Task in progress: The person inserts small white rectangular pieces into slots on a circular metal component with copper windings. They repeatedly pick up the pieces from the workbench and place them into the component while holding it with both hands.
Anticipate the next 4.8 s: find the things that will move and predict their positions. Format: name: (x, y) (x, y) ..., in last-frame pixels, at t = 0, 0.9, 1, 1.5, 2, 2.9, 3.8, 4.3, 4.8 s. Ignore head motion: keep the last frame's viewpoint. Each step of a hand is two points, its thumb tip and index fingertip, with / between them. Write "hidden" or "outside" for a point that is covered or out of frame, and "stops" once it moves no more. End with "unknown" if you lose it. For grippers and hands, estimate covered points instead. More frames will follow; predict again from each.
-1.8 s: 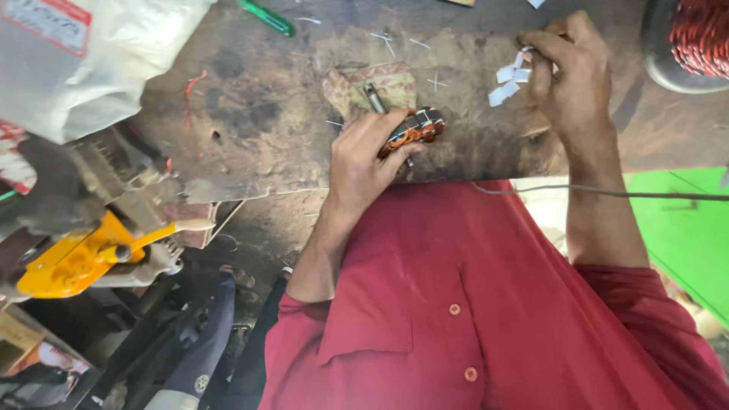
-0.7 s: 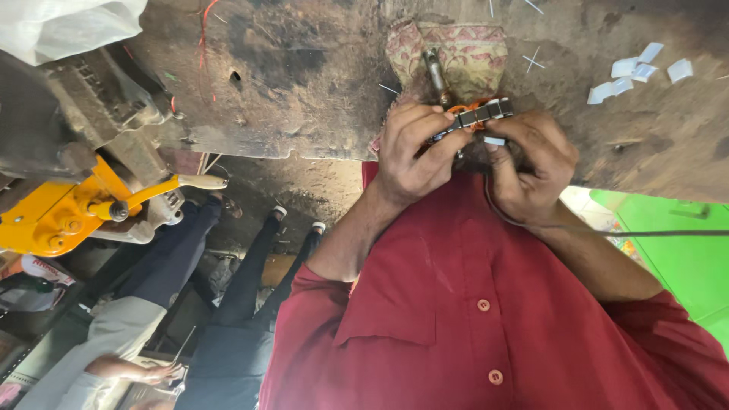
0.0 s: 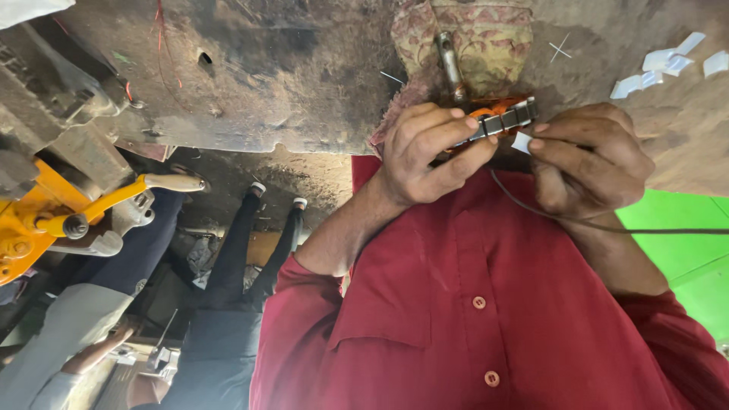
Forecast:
circular metal stator with copper windings: (487, 125) (486, 123) (489, 123) (492, 126) (490, 123) (486, 129) (451, 143) (444, 133) (447, 126)
small white slot paper piece: (690, 43) (690, 43) (690, 43) (690, 43) (690, 43) (690, 43) (675, 52) (473, 144) (479, 143)
left hand: (488, 140)/(491, 145) (482, 139)/(498, 143) (481, 142)/(498, 145) (490, 144)/(501, 151) (490, 141)/(495, 149) (486, 152)/(493, 161) (472, 159)/(455, 107) (448, 142)/(432, 152) (436, 149)/(445, 144)
right hand: (536, 138)/(538, 146) (518, 145)/(520, 150) (513, 149)/(518, 150) (513, 148)/(522, 155) (519, 143)/(514, 143) (513, 146)/(530, 131) (713, 86)/(719, 76) (485, 161)/(485, 146) (476, 147)/(479, 135)

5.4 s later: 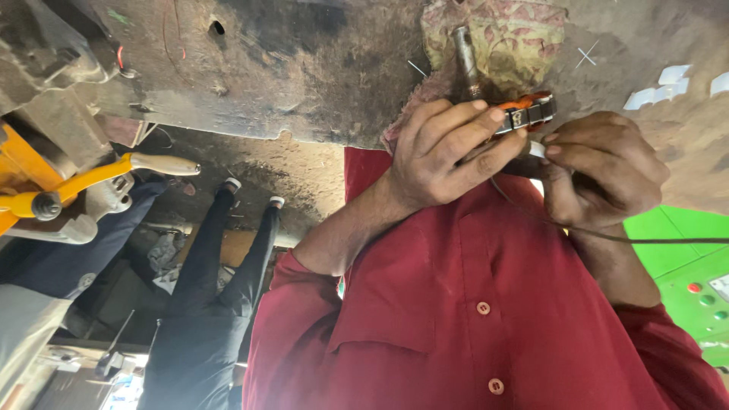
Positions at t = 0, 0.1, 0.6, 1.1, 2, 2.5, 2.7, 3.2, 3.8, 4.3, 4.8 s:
circular metal stator with copper windings: (507, 120) (502, 120) (511, 126) (512, 128) (514, 127) (520, 127) (520, 132) (511, 141) (499, 127) (498, 138) (495, 131)
small white slot paper piece: (538, 149) (541, 150) (550, 149) (558, 147) (545, 137) (542, 147) (541, 150) hidden hidden hidden hidden
left hand: (499, 136)/(525, 135) (501, 140)/(526, 137) (510, 138)/(526, 108) (507, 146)/(524, 144) (516, 143)/(533, 140) (515, 141)/(509, 154) (517, 144)/(507, 159) (514, 157)/(497, 170) (502, 142)/(491, 104) (492, 150)/(497, 110) (471, 139)/(500, 147)
right hand: (550, 145)/(555, 151) (546, 141)/(555, 146) (542, 144)/(530, 139) (554, 154)/(570, 157) (532, 139)/(538, 138) (544, 157)/(544, 142) (555, 165)/(565, 135) (543, 152)/(563, 141) (687, 89)/(690, 88) (669, 118)/(677, 104) (700, 119)/(703, 95)

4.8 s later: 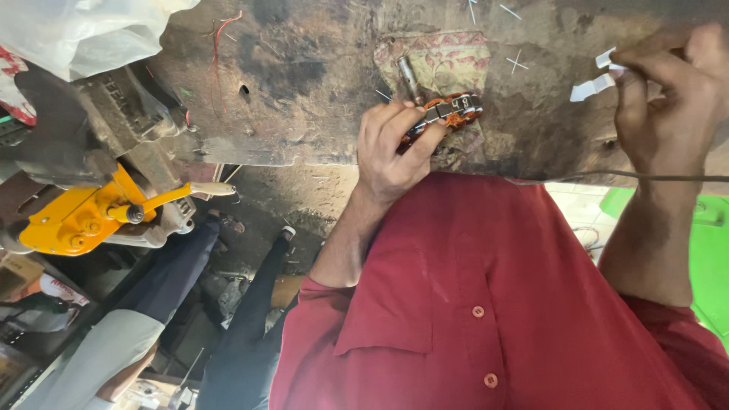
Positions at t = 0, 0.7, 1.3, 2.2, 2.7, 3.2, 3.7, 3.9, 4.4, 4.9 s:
circular metal stator with copper windings: (439, 117) (442, 115) (441, 115) (439, 114) (441, 114) (440, 119) (436, 120) (437, 118) (439, 121) (414, 127)
small white slot paper piece: (616, 68) (471, 141) (480, 133) (462, 122) (458, 119) hidden hidden hidden hidden hidden
small white slot paper piece: (605, 58) (605, 58) (605, 58) (605, 58) (605, 58) (605, 58) (605, 58) (605, 58) (605, 58) (572, 64)
left hand: (428, 130)/(439, 126) (436, 129)/(447, 124) (444, 126)/(450, 127) (441, 123)/(450, 123) (444, 125)/(451, 125) (449, 131)/(448, 138) (449, 130)/(444, 139) (447, 129)/(446, 128) (437, 127)/(432, 126) (419, 137)/(397, 110)
right hand: (631, 80)/(619, 59) (466, 138)/(472, 118) (481, 131)/(487, 130) (468, 120)/(471, 125) (463, 128)/(462, 128) (466, 127)/(481, 106) (460, 118)/(470, 102) (458, 112)/(463, 95) (458, 118)/(461, 101) (600, 67)/(588, 57)

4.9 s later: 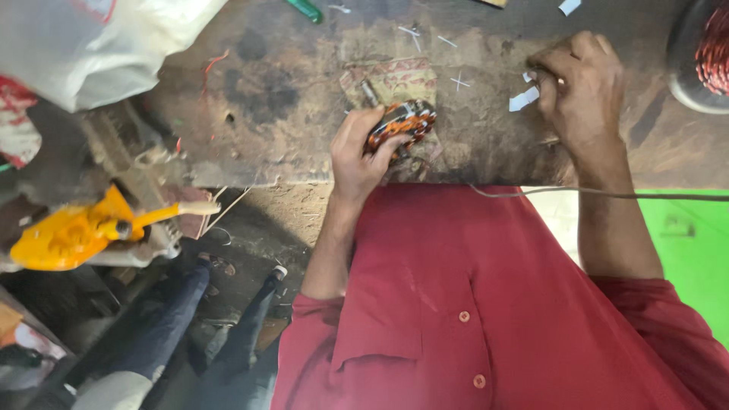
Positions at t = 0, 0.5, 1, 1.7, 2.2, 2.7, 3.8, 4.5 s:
circular metal stator with copper windings: (400, 126) (421, 135) (417, 118) (421, 116) (426, 119) (425, 118) (421, 124) (435, 126)
small white slot paper piece: (529, 76) (458, 135) (446, 137) (466, 137) (472, 142) (470, 140) hidden hidden
small white slot paper piece: (592, 79) (592, 79) (592, 79) (592, 79) (592, 79) (592, 79) hidden (610, 90)
left hand: (405, 136)/(385, 111) (419, 139)/(406, 123) (418, 128)/(414, 124) (426, 132)/(424, 126) (430, 133)/(431, 131) (429, 129)/(428, 133) (427, 138)/(403, 110) (443, 138)/(431, 101)
right hand: (549, 73)/(538, 66) (473, 141)/(469, 129) (448, 132)/(440, 118) (461, 120)/(455, 123) (454, 119)/(457, 125) (443, 122)/(443, 124) (537, 87)/(540, 84) (626, 99)/(618, 84)

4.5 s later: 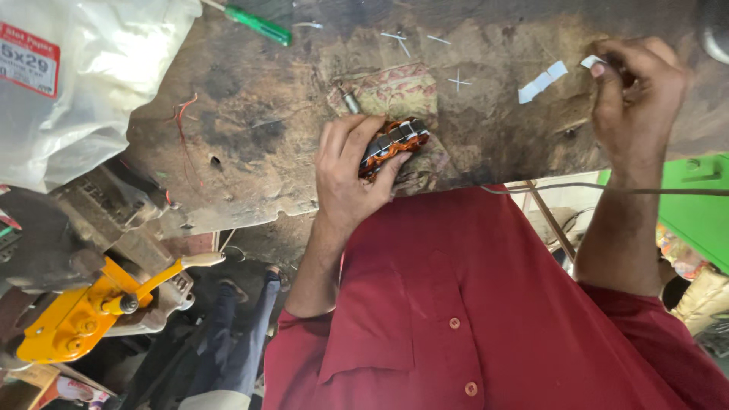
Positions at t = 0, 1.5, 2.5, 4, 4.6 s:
circular metal stator with copper windings: (393, 146) (382, 150) (384, 151) (391, 153) (409, 158)
small white slot paper piece: (592, 63) (413, 158) (407, 161) hidden hidden
left hand: (406, 155)/(382, 122) (390, 161)/(387, 162) (388, 162)/(388, 168) (392, 166)/(382, 168) (410, 173)/(391, 139)
right hand: (609, 74)/(598, 59) (417, 147)/(417, 155) (414, 154)/(401, 155) (413, 159)/(428, 123) (590, 71)/(588, 62)

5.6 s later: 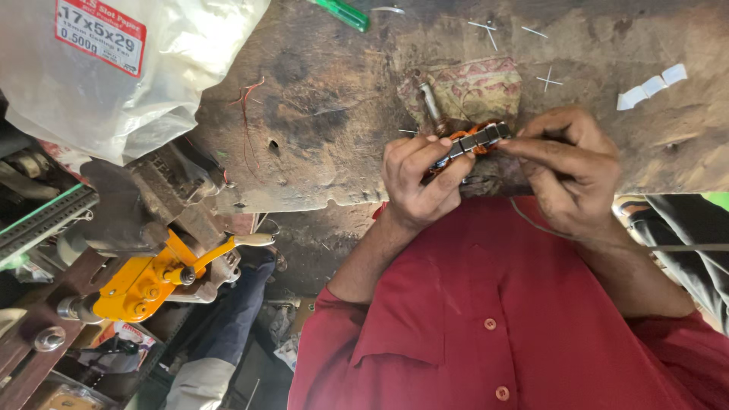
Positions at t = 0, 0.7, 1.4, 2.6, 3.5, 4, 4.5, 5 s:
circular metal stator with copper windings: (467, 146) (464, 147) (463, 145) (460, 140) (458, 151) (492, 153) (482, 145) (478, 139)
small white slot paper piece: (654, 85) (654, 85) (654, 85) (654, 85) (654, 85) (654, 85) (662, 90) (536, 160)
left hand: (462, 157)/(470, 158) (465, 156)/(465, 160) (467, 157)/(467, 161) (464, 155)/(467, 158) (468, 171)/(460, 178) (499, 176)/(488, 130) (476, 154)/(477, 155) (461, 153)/(481, 150)
right hand: (525, 156)/(511, 142) (494, 157)/(495, 146) (500, 153)/(502, 159) (479, 162)/(484, 163) (479, 153)/(494, 142) (712, 87)/(715, 84) (675, 101)/(675, 92) (551, 161)/(547, 145)

